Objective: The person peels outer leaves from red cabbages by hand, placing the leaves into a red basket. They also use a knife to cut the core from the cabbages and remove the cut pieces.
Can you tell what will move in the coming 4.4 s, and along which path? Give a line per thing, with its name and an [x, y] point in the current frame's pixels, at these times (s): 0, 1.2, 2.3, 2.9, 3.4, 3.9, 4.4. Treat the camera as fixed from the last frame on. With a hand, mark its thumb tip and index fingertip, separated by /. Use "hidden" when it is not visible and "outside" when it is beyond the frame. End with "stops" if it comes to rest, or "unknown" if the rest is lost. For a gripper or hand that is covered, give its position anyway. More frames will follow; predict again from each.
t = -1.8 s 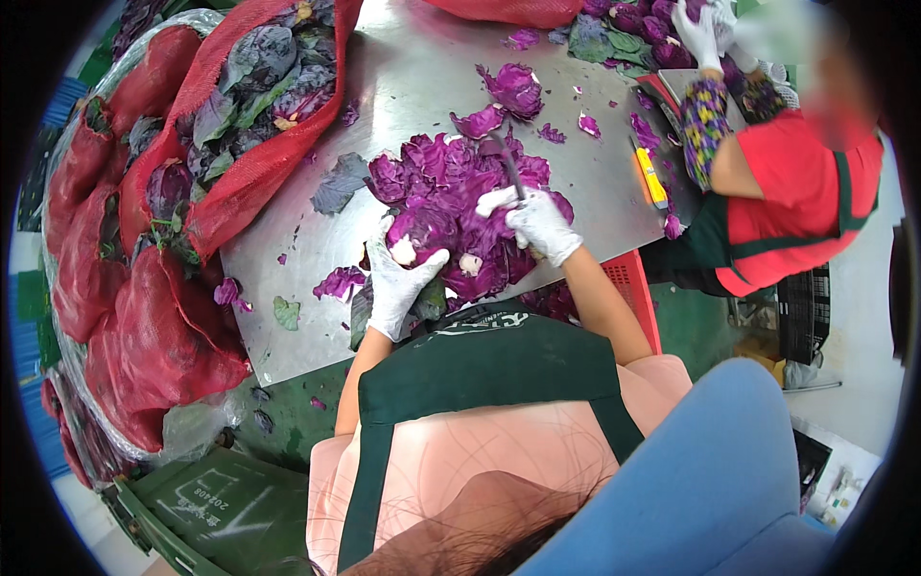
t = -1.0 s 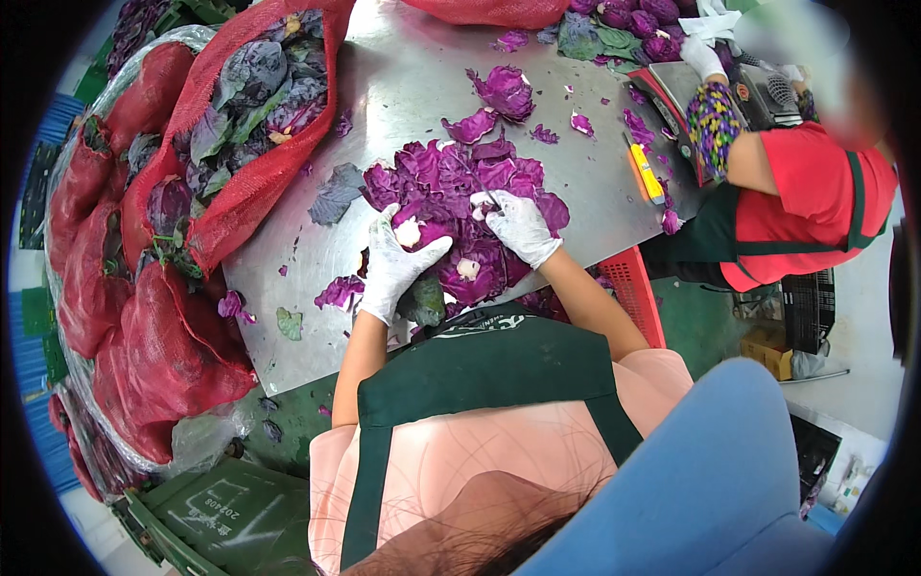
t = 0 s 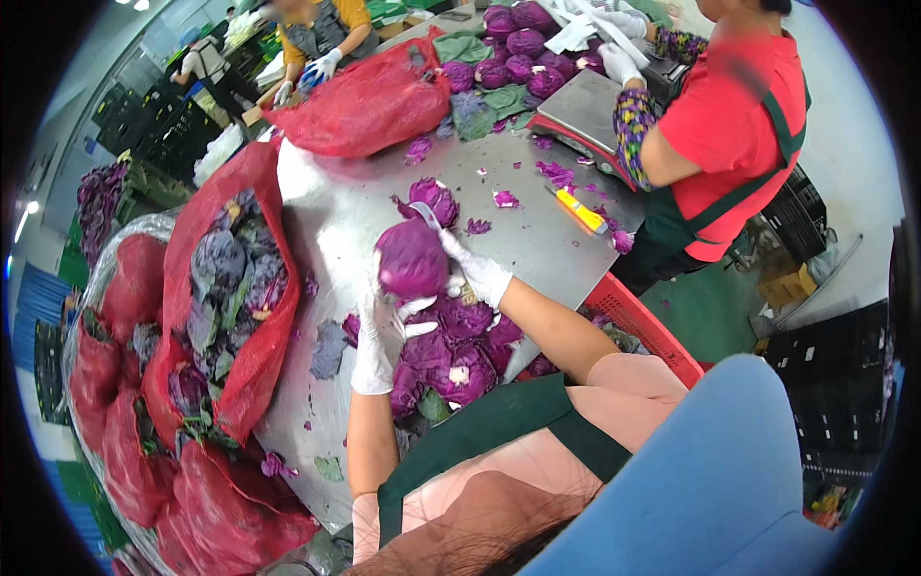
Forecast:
curved knife: [422, 215] [374, 240] hidden [381, 224] [383, 244] [386, 270] [596, 290]
bunch of green cabbage leaves: [430, 406] [394, 429] [381, 299] [321, 492] [333, 431] [410, 330] [612, 340]
pile of purple cabbage leaves: [455, 346] [455, 346] [461, 313] [465, 309] [469, 308] [494, 322] [587, 386]
left hand: [362, 287]/[386, 259] [404, 421]/[376, 410] [385, 302]/[367, 288] [326, 514]/[304, 507] [346, 455]/[322, 445] [433, 327]/[389, 331] [608, 365]/[590, 330]
right hand: [441, 236]/[427, 248] [390, 259]/[379, 246] [403, 240]/[393, 237] [410, 248]/[400, 244] [403, 253]/[391, 247] [411, 284]/[391, 282] [607, 298]/[596, 292]

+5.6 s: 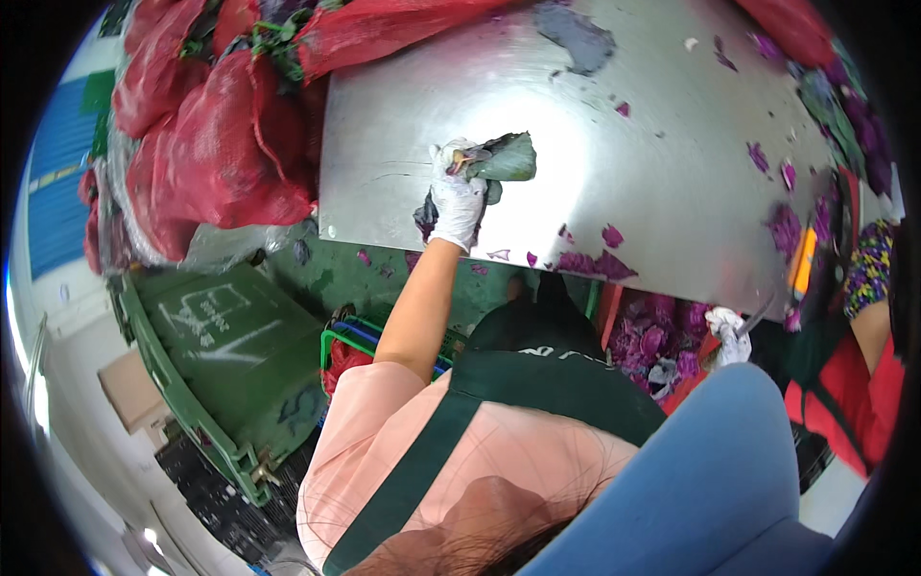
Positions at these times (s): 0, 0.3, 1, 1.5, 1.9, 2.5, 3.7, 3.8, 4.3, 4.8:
curved knife: [753, 318] [740, 365] hidden hidden hidden [734, 366] outside outside [654, 68] [697, 131]
red cabbage with dark outer leaves: outside outside outside outside outside outside outside outside [564, 41] [664, 153]
bunch of green cabbage leaves: [489, 163] [569, 190] [375, 166] [395, 140] [736, 319] [747, 129] hidden hidden hidden hidden
left hand: [467, 174]/[463, 153] [554, 202]/[559, 180] [368, 147]/[375, 140] [379, 150]/[380, 134] [729, 308]/[734, 311] [729, 141]/[746, 121] outside outside [563, 94]/[519, 23] [664, 203]/[661, 95]
right hand: [723, 324]/[718, 313] [706, 369]/[705, 357] [709, 389]/[710, 376] [718, 358]/[715, 347] [708, 392]/[708, 380] [701, 371]/[699, 363] outside outside [611, 77]/[632, 52] [677, 151]/[680, 125]

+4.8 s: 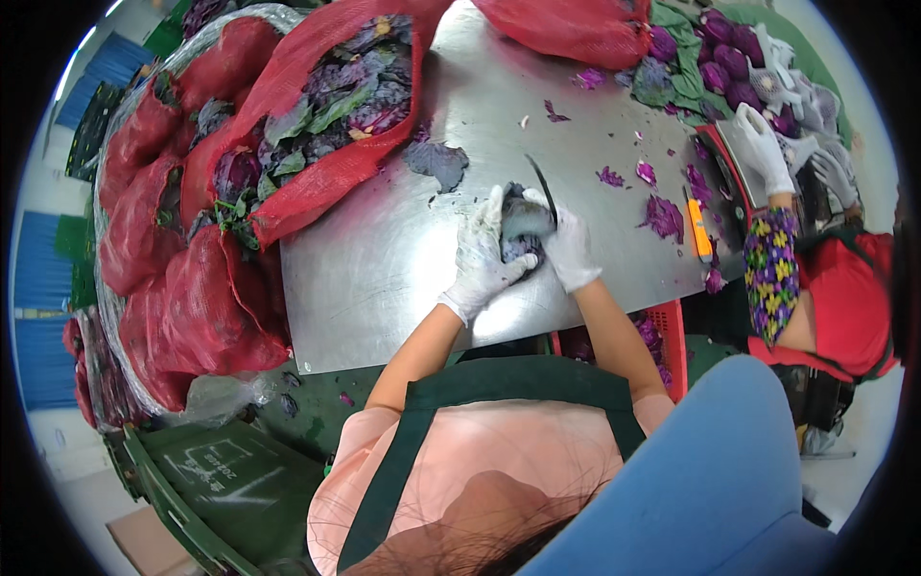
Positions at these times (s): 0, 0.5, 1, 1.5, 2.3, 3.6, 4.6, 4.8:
curved knife: [545, 193] [529, 217] [513, 239] [509, 237] [503, 233] [495, 237] hidden hidden
red cabbage with dark outer leaves: [518, 226] [504, 245] [507, 240] [507, 239] [456, 265] [487, 248] [435, 264] [430, 272]
left hand: [535, 262]/[496, 186] [502, 272]/[471, 217] [505, 270]/[478, 211] [521, 273]/[490, 217] [458, 314]/[432, 244] [503, 265]/[465, 210] [457, 293]/[417, 243] [446, 309]/[417, 243]
right hand: [536, 218]/[530, 197] [564, 221]/[570, 188] [526, 266]/[531, 264] [537, 269]/[540, 261] [520, 277]/[516, 243] [521, 260]/[526, 251] [489, 269]/[478, 248] [487, 289]/[482, 289]

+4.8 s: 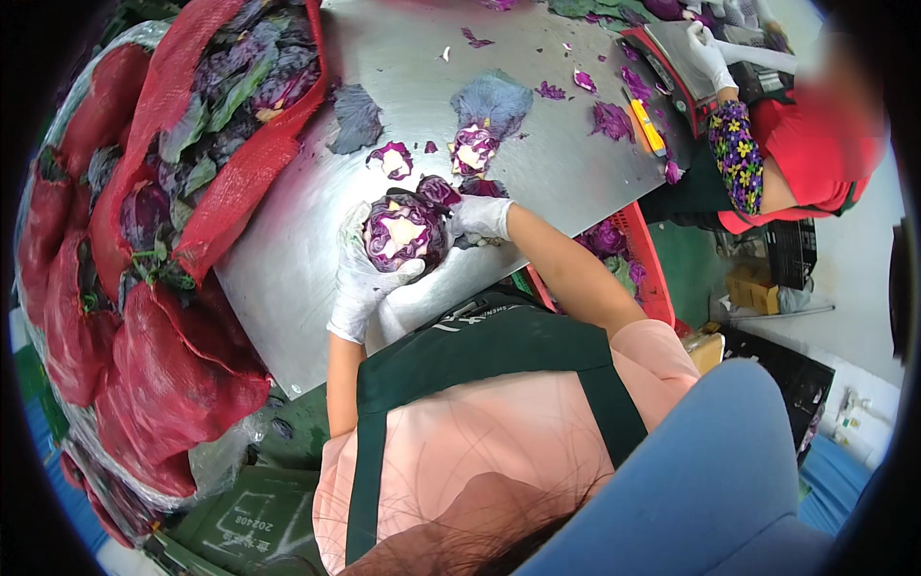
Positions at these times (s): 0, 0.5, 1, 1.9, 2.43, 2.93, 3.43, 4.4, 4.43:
curved knife: hidden hidden [406, 184] hidden hidden hidden [421, 121] hidden hidden
red cabbage with dark outer leaves: [403, 235] [390, 245] [397, 225] [385, 212] [376, 205] [383, 205] [387, 233] [382, 199] [382, 197]
left hand: [420, 270]/[365, 210] [403, 287]/[347, 225] [430, 251]/[371, 206] [422, 224]/[354, 199] [400, 207]/[351, 188] [408, 215]/[377, 187] [400, 273]/[346, 208] [407, 201]/[351, 191] [403, 200]/[351, 190]
right hand: [449, 235]/[443, 237] [441, 224]/[408, 190] [420, 189]/[406, 180] [410, 193]/[395, 174] [385, 180]/[386, 170] [391, 169]/[387, 161] [440, 157]/[430, 145] [386, 175]/[388, 171] [385, 173]/[386, 169]

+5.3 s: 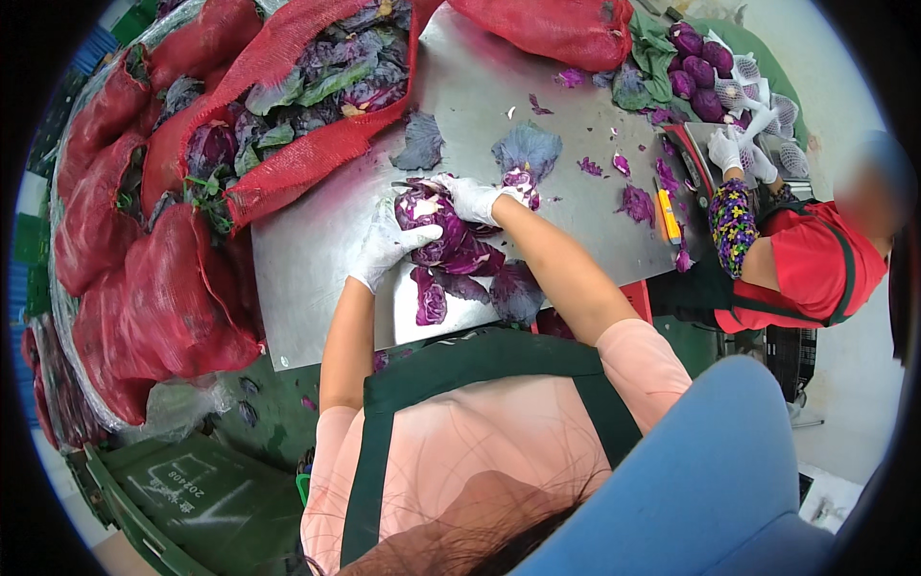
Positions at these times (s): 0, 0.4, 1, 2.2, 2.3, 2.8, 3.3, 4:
red cabbage with dark outer leaves: [427, 219] [435, 212] [421, 257] [441, 225] [451, 238] [448, 233] [455, 221] [470, 234]
left hand: [443, 234]/[438, 197] [452, 244]/[434, 197] [444, 283]/[389, 237] [466, 243]/[412, 202] [466, 256]/[419, 205] [448, 260]/[417, 207] [475, 242]/[428, 194] [479, 262]/[452, 196]
right hand: [446, 208]/[424, 184] [440, 214]/[433, 187] [460, 201]/[465, 186] [461, 199]/[456, 194] [478, 204]/[467, 187] [489, 217]/[471, 190] [484, 226]/[470, 179] [508, 196]/[501, 184]

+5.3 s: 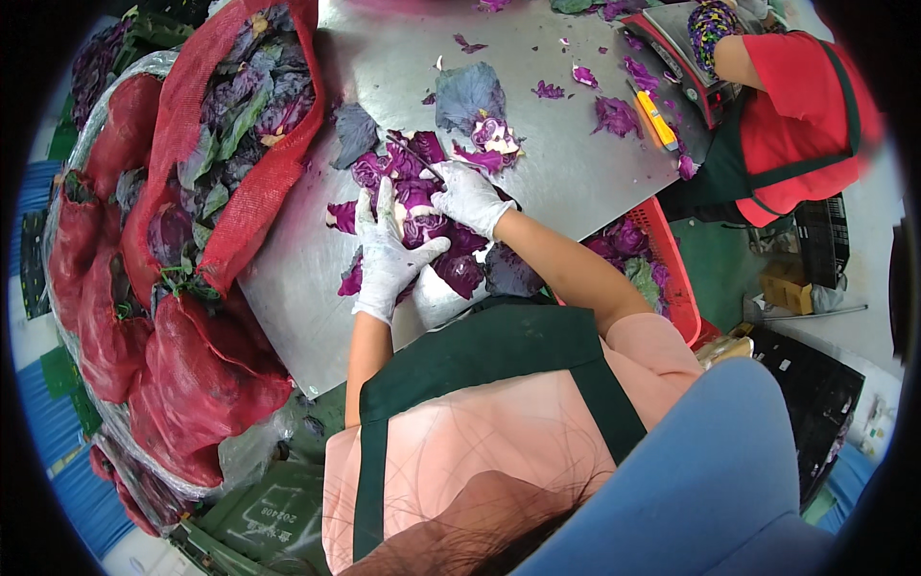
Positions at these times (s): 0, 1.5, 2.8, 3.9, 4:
curved knife: [420, 161] [475, 146] hidden hidden hidden
red cabbage with dark outer leaves: [417, 212] [414, 222] [397, 227] [388, 233] [390, 234]
left hand: [443, 247]/[382, 180] [433, 257]/[379, 200] [433, 256]/[373, 210] [414, 261]/[356, 226] [419, 260]/[360, 224]
right hand: [435, 199]/[429, 174] [470, 181]/[466, 168] [468, 187]/[470, 183] [469, 194]/[473, 176] [425, 222]/[430, 175]

